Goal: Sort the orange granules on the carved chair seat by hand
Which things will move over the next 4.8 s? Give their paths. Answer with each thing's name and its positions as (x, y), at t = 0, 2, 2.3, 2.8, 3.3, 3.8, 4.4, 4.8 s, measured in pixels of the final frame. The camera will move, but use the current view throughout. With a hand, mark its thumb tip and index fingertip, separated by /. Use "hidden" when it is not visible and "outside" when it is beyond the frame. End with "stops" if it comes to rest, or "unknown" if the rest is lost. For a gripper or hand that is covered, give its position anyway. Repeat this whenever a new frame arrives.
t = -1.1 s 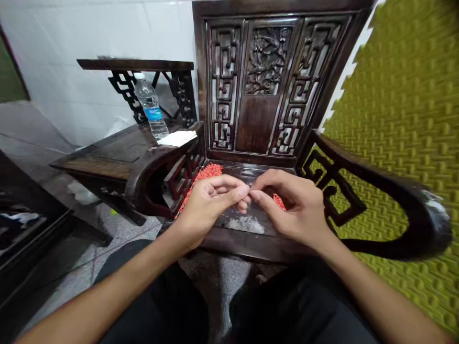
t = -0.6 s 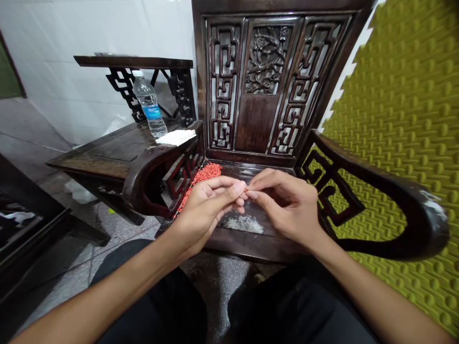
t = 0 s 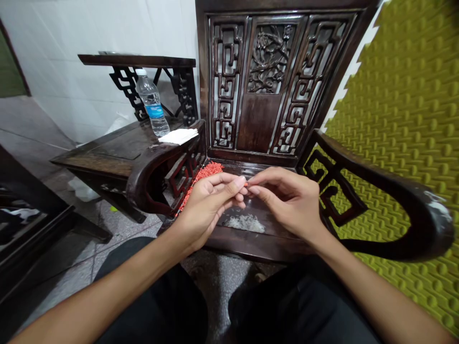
left hand: (248, 180)/(246, 186) (215, 206)/(210, 204) (215, 208)/(212, 205) (215, 202)/(212, 200) (219, 182)/(219, 187) (226, 186)/(220, 194) (233, 180)/(229, 185) (233, 183)/(231, 184)
right hand: (249, 189)/(249, 186) (281, 191)/(282, 192) (264, 203)/(259, 203) (249, 220)/(246, 221) (242, 219)/(246, 219) (250, 218)/(243, 220) (248, 210)/(238, 209) (244, 206)/(242, 207)

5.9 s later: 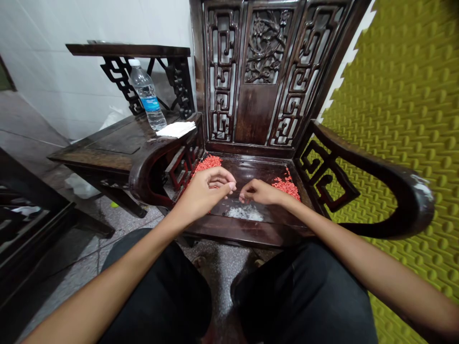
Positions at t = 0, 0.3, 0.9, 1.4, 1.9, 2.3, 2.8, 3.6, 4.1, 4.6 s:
small orange plastic piece: (235, 184) (232, 185) (232, 185) (231, 186) (234, 182) (234, 183) (235, 181) (237, 178) (237, 177) (238, 173)
left hand: (237, 186)/(234, 186) (234, 186)/(232, 186) (229, 195)/(232, 198) (234, 190)/(235, 193) (238, 184)/(236, 187) (240, 185)/(237, 188) (236, 176)/(237, 178) (237, 177)/(235, 176) (239, 178)/(236, 178) (241, 177)/(238, 172)
right hand: (245, 197)/(242, 203) (250, 200)/(245, 204) (236, 190)/(236, 200) (237, 186)/(229, 190) (236, 182)/(234, 182) (238, 183)/(235, 186) (243, 175)/(244, 178) (241, 180)/(240, 183) (240, 182)/(237, 183) (243, 175)/(239, 174)

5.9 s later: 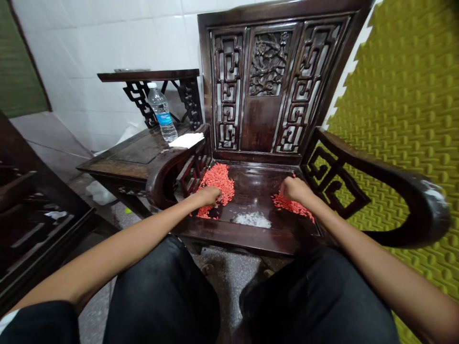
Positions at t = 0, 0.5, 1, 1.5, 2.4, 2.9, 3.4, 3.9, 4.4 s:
small orange plastic piece: hidden hidden hidden hidden (256, 191) (237, 184) stops
left hand: (214, 207)/(218, 203) (222, 206)/(219, 205) (221, 206)/(219, 203) (219, 195)/(222, 197) (256, 194)/(255, 191) (240, 186)/(239, 183) (248, 185)/(246, 186) (245, 181)/(243, 183) (247, 186)/(245, 189)
right hand: (285, 193)/(281, 196) (263, 205)/(259, 205) (252, 218)/(250, 216) (258, 211)/(251, 213) (253, 207)/(250, 207) (245, 183)/(247, 183) (242, 179)/(244, 181) (242, 182)/(243, 183) (243, 185)/(240, 182)

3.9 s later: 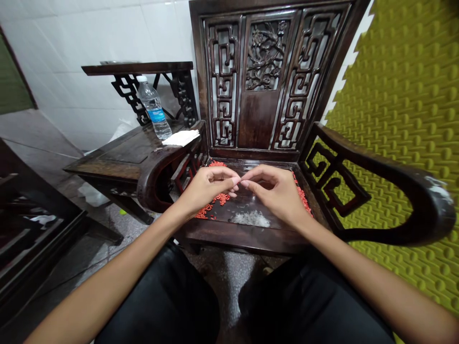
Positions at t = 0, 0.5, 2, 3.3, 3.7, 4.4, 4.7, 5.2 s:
left hand: (244, 181)/(242, 182) (247, 186)/(244, 189) (245, 181)/(243, 175) (249, 176)/(247, 183) (251, 179)/(249, 188) (252, 179)/(249, 190) (250, 177)/(246, 189) (237, 181)/(239, 185)
right hand: (242, 182)/(242, 183) (242, 184)/(239, 182) (254, 177)/(252, 179) (256, 180)/(252, 182) (257, 181)/(251, 184) (254, 185)/(247, 188) (250, 183)/(246, 184) (267, 181)/(265, 183)

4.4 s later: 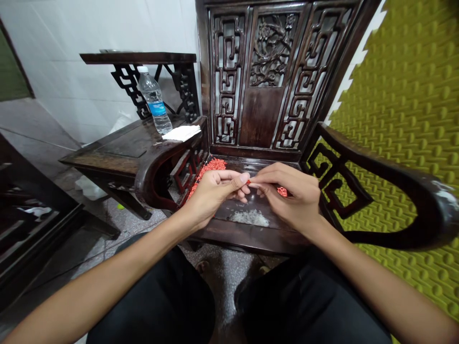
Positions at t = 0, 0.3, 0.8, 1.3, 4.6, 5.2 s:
left hand: (255, 176)/(251, 189) (253, 175)/(247, 188) (238, 179)/(239, 183) (146, 218)/(163, 214) unknown
right hand: (256, 183)/(249, 186) (252, 181)/(247, 182) (268, 180)/(265, 182) (287, 194)/(282, 192) unknown

